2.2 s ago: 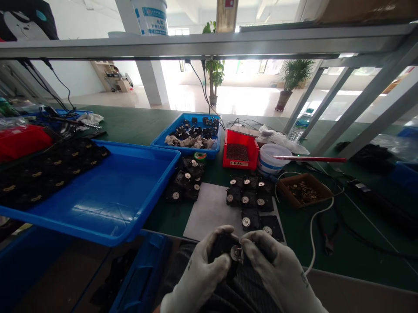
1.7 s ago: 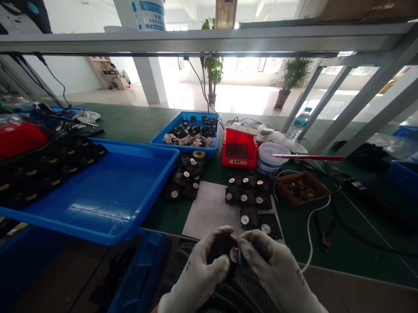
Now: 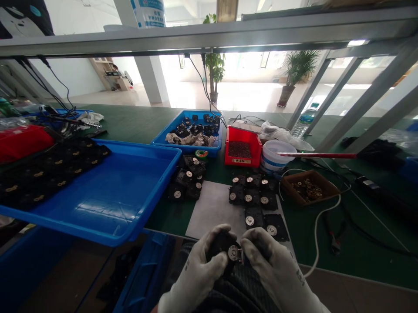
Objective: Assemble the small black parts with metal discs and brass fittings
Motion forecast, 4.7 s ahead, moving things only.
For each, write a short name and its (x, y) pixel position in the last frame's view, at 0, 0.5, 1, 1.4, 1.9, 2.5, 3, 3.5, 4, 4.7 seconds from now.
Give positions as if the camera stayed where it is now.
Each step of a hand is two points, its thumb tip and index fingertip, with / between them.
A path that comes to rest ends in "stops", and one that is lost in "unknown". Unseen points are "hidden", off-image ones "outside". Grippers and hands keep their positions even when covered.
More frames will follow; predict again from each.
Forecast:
black square part with metal disc: (226, 250) (224, 252) (224, 253) (225, 253) (223, 252) (223, 252) (223, 252) (222, 251) (228, 258) (226, 258)
blue connector tool with white cable: (253, 256) (251, 254) (250, 255) (250, 254) (250, 256) (248, 257) (247, 257) (261, 282) (252, 267) (251, 265)
left hand: (229, 255)/(230, 229) (227, 255)/(230, 229) (226, 256)/(228, 231) (227, 256)/(229, 231) (225, 257)/(226, 232) (226, 259)/(228, 233) (227, 260)/(229, 234) (226, 252)/(228, 227) (231, 264)/(239, 236) (229, 263)/(237, 234)
right hand: (241, 239)/(240, 246) (238, 240)/(237, 248) (237, 241)/(236, 249) (238, 241)/(237, 250) (237, 243)/(238, 255) (237, 244)/(236, 255) (234, 243)/(234, 253) (246, 254)/(243, 248) (249, 242)/(240, 234) (246, 245)/(238, 241)

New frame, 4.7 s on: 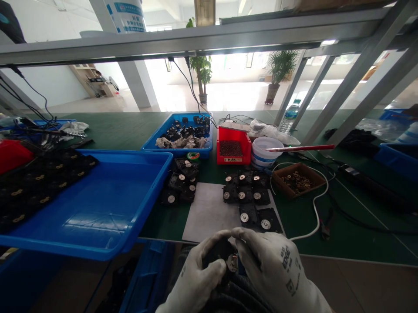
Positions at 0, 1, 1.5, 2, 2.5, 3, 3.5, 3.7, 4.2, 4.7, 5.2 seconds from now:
black square part with metal disc: (223, 257) (186, 220) (177, 216) stops
black square part with metal disc: (230, 195) (230, 195) (230, 195) (229, 196) (220, 201) (226, 227) (229, 232) (230, 233) (233, 233) (232, 236) (242, 244)
blue connector tool with white cable: (246, 261) (256, 247) (276, 239) (296, 245) (282, 235) (241, 245) (251, 253) (246, 255) (244, 258) (268, 241) (264, 228)
left hand: (225, 262)/(232, 232) (187, 217)/(185, 204) (221, 216)/(211, 192) (234, 207)/(218, 176) (224, 211)/(215, 183) (229, 239)/(226, 213) (236, 243)/(226, 213) (231, 239)/(225, 213) (228, 237)/(223, 209) (243, 254)/(221, 210) (248, 282)/(228, 215)
right hand: (240, 241)/(233, 238) (255, 231)/(248, 219) (257, 236)/(269, 209) (276, 232)/(279, 215) (271, 225)/(264, 212) (231, 238)/(226, 225) (240, 246)/(234, 231) (237, 247)/(231, 233) (238, 253)/(232, 235) (244, 237)/(244, 222) (244, 227)/(242, 219)

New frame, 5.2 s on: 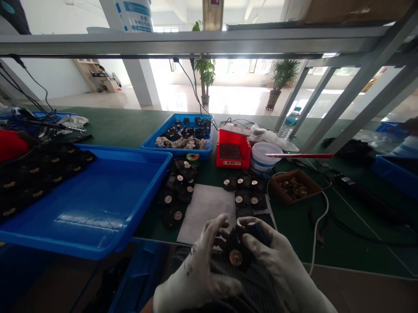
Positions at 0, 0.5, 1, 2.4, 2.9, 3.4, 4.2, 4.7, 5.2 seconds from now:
black square part with metal disc: (238, 249) (232, 261) (229, 242) (224, 243) (224, 250) (220, 254) stops
blue connector tool with white cable: (260, 234) (261, 255) (254, 243) (263, 237) (255, 251) (246, 256) stops
left hand: (241, 288)/(225, 218) (236, 274)/(241, 246) (234, 244)/(236, 231) (228, 261)/(223, 233) (233, 251)/(228, 229) (228, 266)/(228, 232) (225, 265)/(224, 234) stops
right hand: (240, 232)/(238, 224) (244, 254)/(239, 249) (239, 237)/(234, 231) (255, 239)/(252, 228) (250, 240)/(243, 242) (238, 244)/(234, 250) (236, 246)/(232, 252) stops

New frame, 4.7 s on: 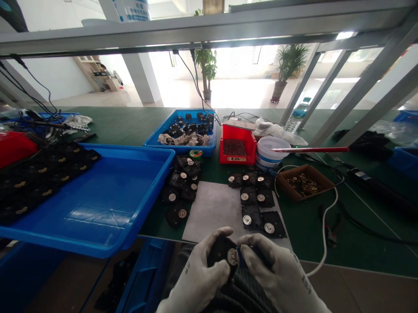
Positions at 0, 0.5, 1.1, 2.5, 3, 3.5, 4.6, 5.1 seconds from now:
blue connector tool with white cable: (250, 256) (251, 258) (268, 271) (253, 256) (253, 256) (254, 257) hidden hidden
left hand: (232, 263)/(230, 232) (229, 265)/(231, 230) (224, 254)/(225, 222) (223, 265)/(232, 229) (223, 266)/(232, 231) (223, 268)/(232, 232) stops
right hand: (241, 245)/(238, 251) (243, 246)/(239, 252) (275, 225)/(253, 249) (244, 242)/(245, 256) stops

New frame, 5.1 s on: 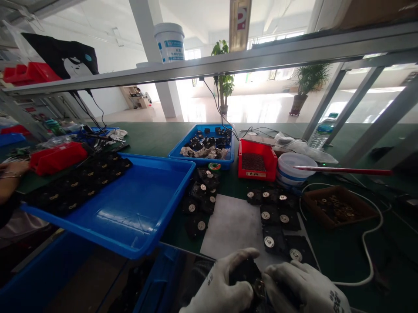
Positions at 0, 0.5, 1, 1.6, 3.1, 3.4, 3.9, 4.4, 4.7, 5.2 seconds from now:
black square part with metal disc: (248, 278) (246, 277) (248, 244) (244, 232) stops
blue connector tool with white cable: hidden (279, 287) (276, 248) (270, 235) (265, 233) (265, 234) (264, 234) (264, 234) (265, 234) (277, 234)
left hand: (244, 295)/(252, 253) (244, 293)/(253, 251) (251, 253)/(257, 223) (251, 234)/(250, 216) stops

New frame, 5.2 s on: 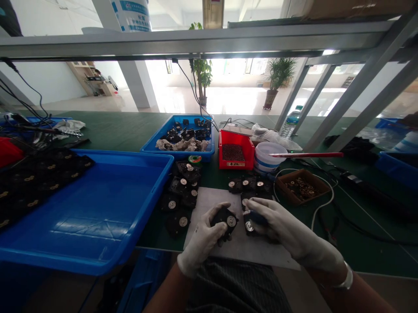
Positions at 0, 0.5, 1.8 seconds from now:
blue connector tool with white cable: (257, 218) (245, 219) (245, 220)
right hand: (247, 201)/(249, 218) (237, 213)/(240, 218) (238, 212)/(241, 218)

